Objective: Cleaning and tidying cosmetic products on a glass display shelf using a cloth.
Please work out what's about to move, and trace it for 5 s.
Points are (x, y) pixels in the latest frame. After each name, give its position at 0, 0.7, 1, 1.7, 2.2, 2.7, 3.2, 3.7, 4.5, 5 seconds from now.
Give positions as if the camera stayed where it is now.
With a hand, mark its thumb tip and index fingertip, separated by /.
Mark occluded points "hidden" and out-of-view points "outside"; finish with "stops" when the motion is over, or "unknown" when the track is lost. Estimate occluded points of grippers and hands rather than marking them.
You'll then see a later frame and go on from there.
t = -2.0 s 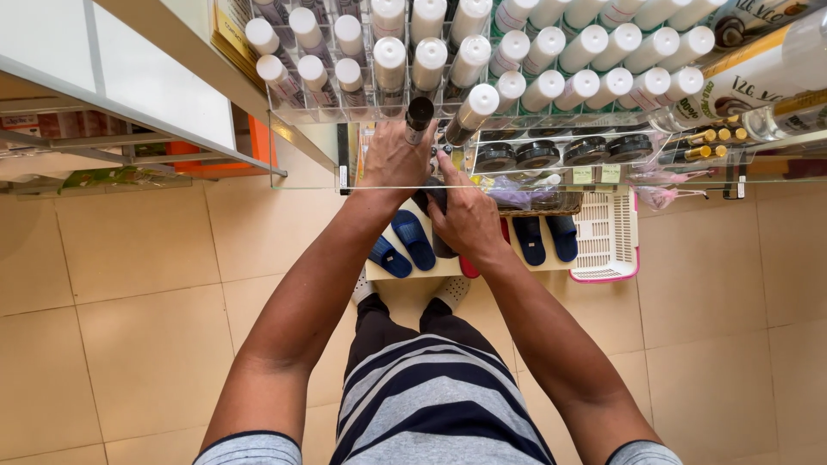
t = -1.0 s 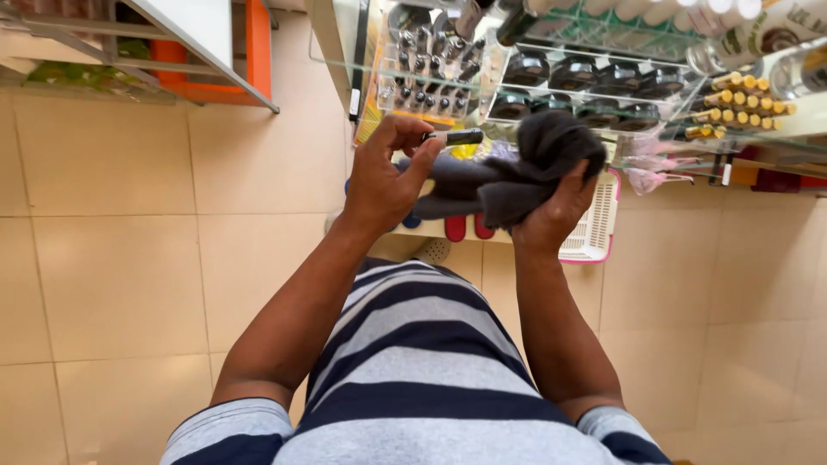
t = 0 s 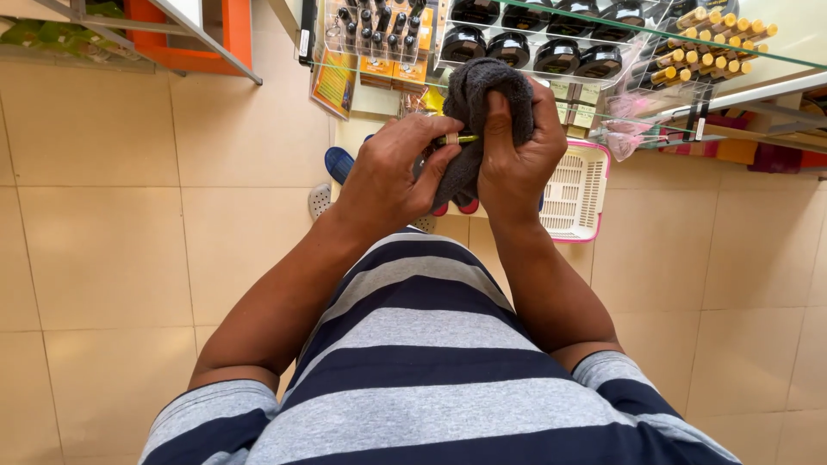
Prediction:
dark grey cloth: (481, 116) (407, 120) (365, 96) (443, 87) (435, 107) (433, 73) (432, 78) (426, 107) (428, 97) (427, 95)
slim black cosmetic tube with green label: (455, 138) hidden hidden (369, 61) outside outside outside outside hidden hidden
left hand: (454, 149)/(454, 126) (414, 141)/(415, 143) (378, 121)/(377, 119) (353, 61)/(356, 68) outside outside outside outside outside (429, 11)/outside
right hand: (497, 96)/(502, 84) (411, 126)/(429, 96) (384, 104)/(395, 74) (483, 72)/(486, 63) (419, 98)/(440, 57) (429, 70)/(444, 33) (426, 70)/(450, 27) (420, 97)/(449, 44) (420, 89)/(449, 35) (422, 85)/(445, 38)

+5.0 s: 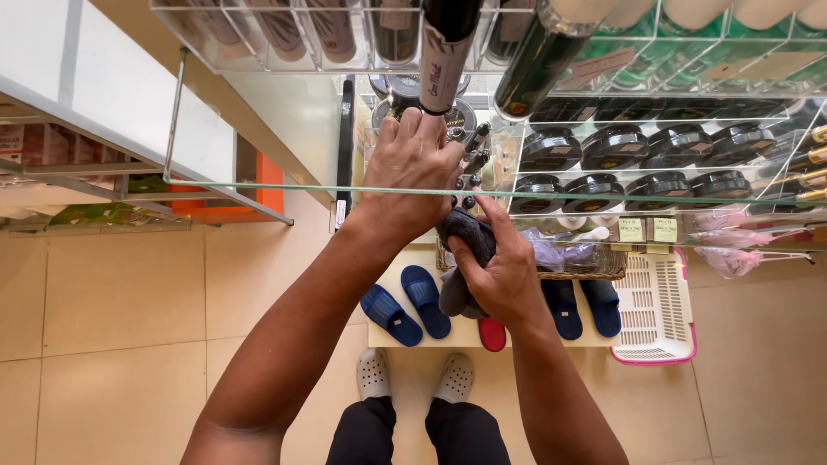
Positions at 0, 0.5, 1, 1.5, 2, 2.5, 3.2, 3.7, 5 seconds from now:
dark grey cloth: (463, 253) (462, 250) (471, 247) (535, 292) (469, 286) (408, 287) (425, 290) (494, 295) (478, 259)
slim black cosmetic tube with orange label: hidden hidden hidden (438, 258) (437, 291) (376, 285) (435, 297) (462, 303) hidden
left hand: (456, 167)/(448, 158) (460, 144)/(455, 135) (439, 134)/(444, 118) (428, 262)/(416, 257) (433, 305)/(423, 292) (366, 289)/(369, 264) (423, 298)/(423, 306) (448, 309)/(449, 321) (473, 117)/(490, 106)
right hand: (455, 241)/(477, 193) (454, 238)/(474, 186) (458, 232)/(478, 177) (555, 282)/(555, 261) (501, 251)/(489, 245) (419, 257)/(436, 241) (419, 288)/(435, 261) (494, 297)/(508, 274) (472, 235)/(481, 212)

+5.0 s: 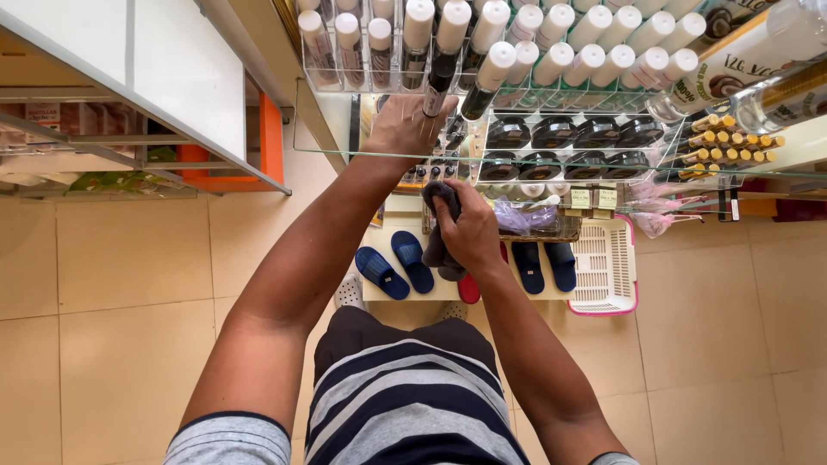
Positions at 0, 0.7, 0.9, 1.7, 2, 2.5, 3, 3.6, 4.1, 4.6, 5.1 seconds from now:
dark grey cloth: (441, 217) (441, 212) (444, 214) (444, 210) (442, 208) (446, 216) (485, 260) (466, 266) (449, 269) (451, 267) (458, 254)
slim black cosmetic tube with orange label: hidden hidden hidden hidden hidden hidden (432, 209) (415, 243) (432, 260) (426, 266) (410, 243)
left hand: (437, 111)/(449, 104) (432, 136)/(443, 119) (437, 121)/(443, 112) (456, 128)/(464, 118) (462, 126)/(471, 117) (447, 123)/(457, 100) (413, 211)/(422, 203) (401, 251)/(404, 244) (401, 262)/(393, 245) (422, 277)/(418, 260) (401, 251)/(400, 239)
right hand: (436, 199)/(443, 182) (439, 192)/(448, 178) (441, 193)/(449, 186) (443, 187)/(452, 174) (441, 183)/(449, 174) (444, 190)/(451, 177) (517, 223)/(505, 219) (486, 242)/(485, 216) (453, 254)/(462, 233) (448, 264)/(465, 244) (468, 255)/(478, 227)

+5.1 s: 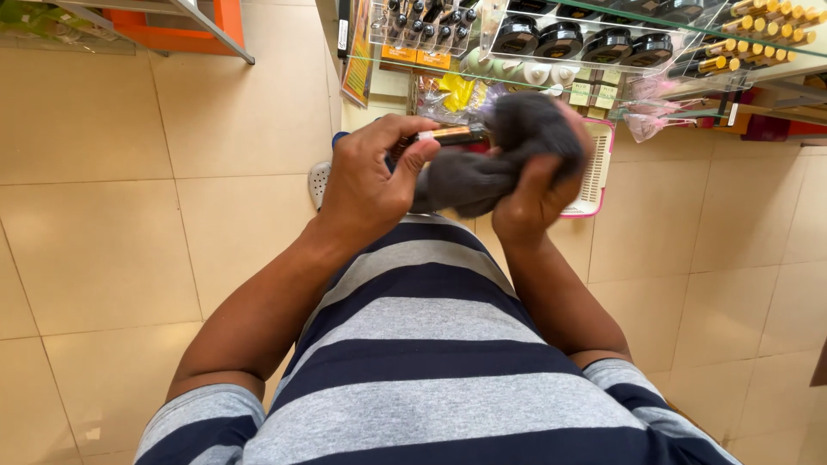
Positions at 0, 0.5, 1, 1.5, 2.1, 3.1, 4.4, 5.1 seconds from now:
dark grey cloth: (510, 152) (456, 142) (479, 104) (495, 113) (490, 111) (490, 108) (498, 123) (486, 202)
slim black cosmetic tube with green label: hidden hidden hidden hidden hidden hidden outside (462, 148)
left hand: (435, 143)/(432, 128) (449, 148)/(446, 158) (447, 135)/(450, 150) outside outside outside (511, 3)/outside (437, 156)/(442, 140)
right hand: (527, 155)/(540, 119) (463, 131)/(476, 106) (502, 114)/(517, 75) (501, 67)/(515, 47) (492, 62)/(499, 50) (497, 66)/(507, 54) (520, 78)/(516, 68) (491, 160)/(486, 135)

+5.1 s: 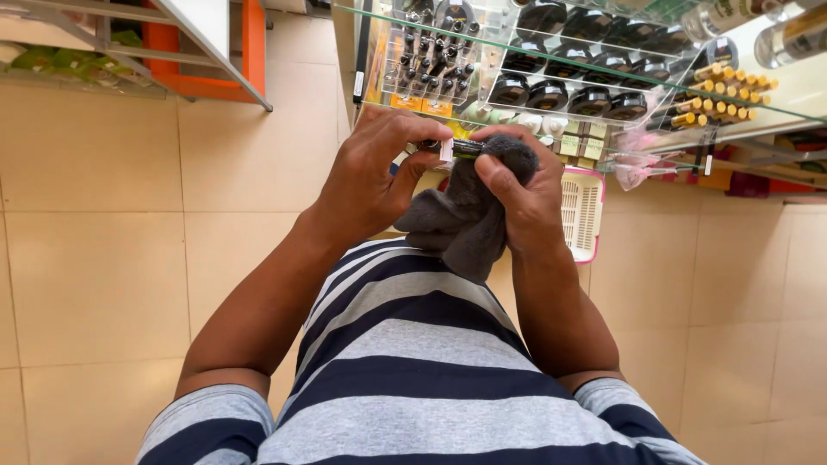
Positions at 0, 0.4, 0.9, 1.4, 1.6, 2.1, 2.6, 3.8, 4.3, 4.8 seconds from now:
dark grey cloth: (481, 200) (477, 191) (472, 198) (444, 138) (440, 161) (497, 126) (464, 128) (466, 128) (466, 136) (466, 139)
slim black cosmetic tube with green label: (459, 149) (448, 147) (445, 148) (453, 136) (455, 132) (462, 122) hidden hidden hidden hidden
left hand: (437, 153)/(441, 135) (426, 159)/(426, 135) (429, 160)/(431, 131) (441, 176)/(443, 185) (441, 180)/(436, 195) (450, 136)/(442, 119) (459, 40)/(467, 16) (475, 44)/(483, 35) (469, 49)/(486, 29) (468, 49)/(483, 24)
right hand: (484, 162)/(480, 141) (475, 160)/(482, 143) (474, 158)/(478, 134) (424, 177)/(445, 138) (437, 173)/(459, 146) (553, 126)/(538, 101) (458, 101)/(489, 50) (466, 103)/(502, 59) (469, 107)/(488, 78) (467, 108)/(483, 83)

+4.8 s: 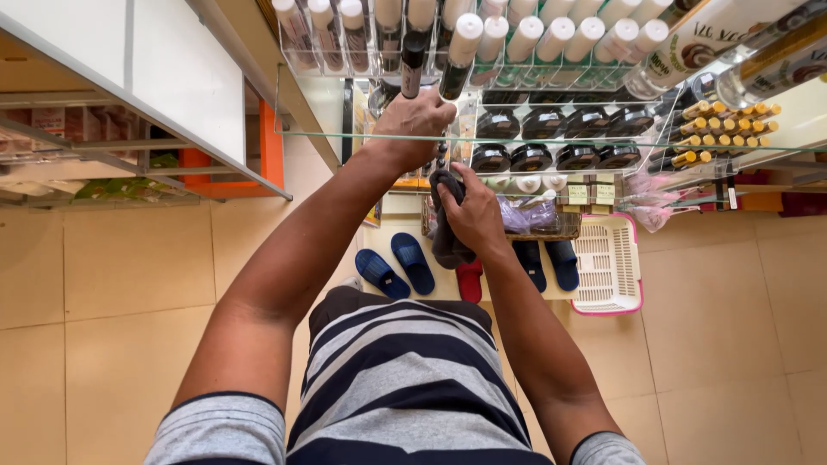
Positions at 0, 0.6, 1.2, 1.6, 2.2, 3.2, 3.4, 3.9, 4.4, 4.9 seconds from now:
dark grey cloth: (445, 213) (444, 211) (444, 209) (469, 230) (426, 230) (456, 231) (457, 227) (459, 206) (437, 210) (438, 209)
black cosmetic tube with white lettering: hidden hidden hidden (421, 175) (391, 233) (416, 226) (421, 222) (399, 145) hidden hidden
left hand: (434, 139)/(443, 119) (437, 154)/(438, 146) (442, 150)/(451, 131) (409, 179)/(406, 165) (398, 243)/(394, 223) (411, 247)/(397, 231) (417, 244)/(405, 231) (387, 147)/(389, 131) (437, 142)/(445, 126) (436, 155)/(446, 136)
right hand: (439, 187)/(453, 164) (436, 186)/(448, 159) (435, 187)/(449, 163) (478, 209)/(483, 188) (424, 230)/(441, 212) (495, 216)/(444, 214) (497, 213)/(449, 206) (465, 189)/(468, 184) (431, 197)/(445, 156) (431, 194)/(449, 153)

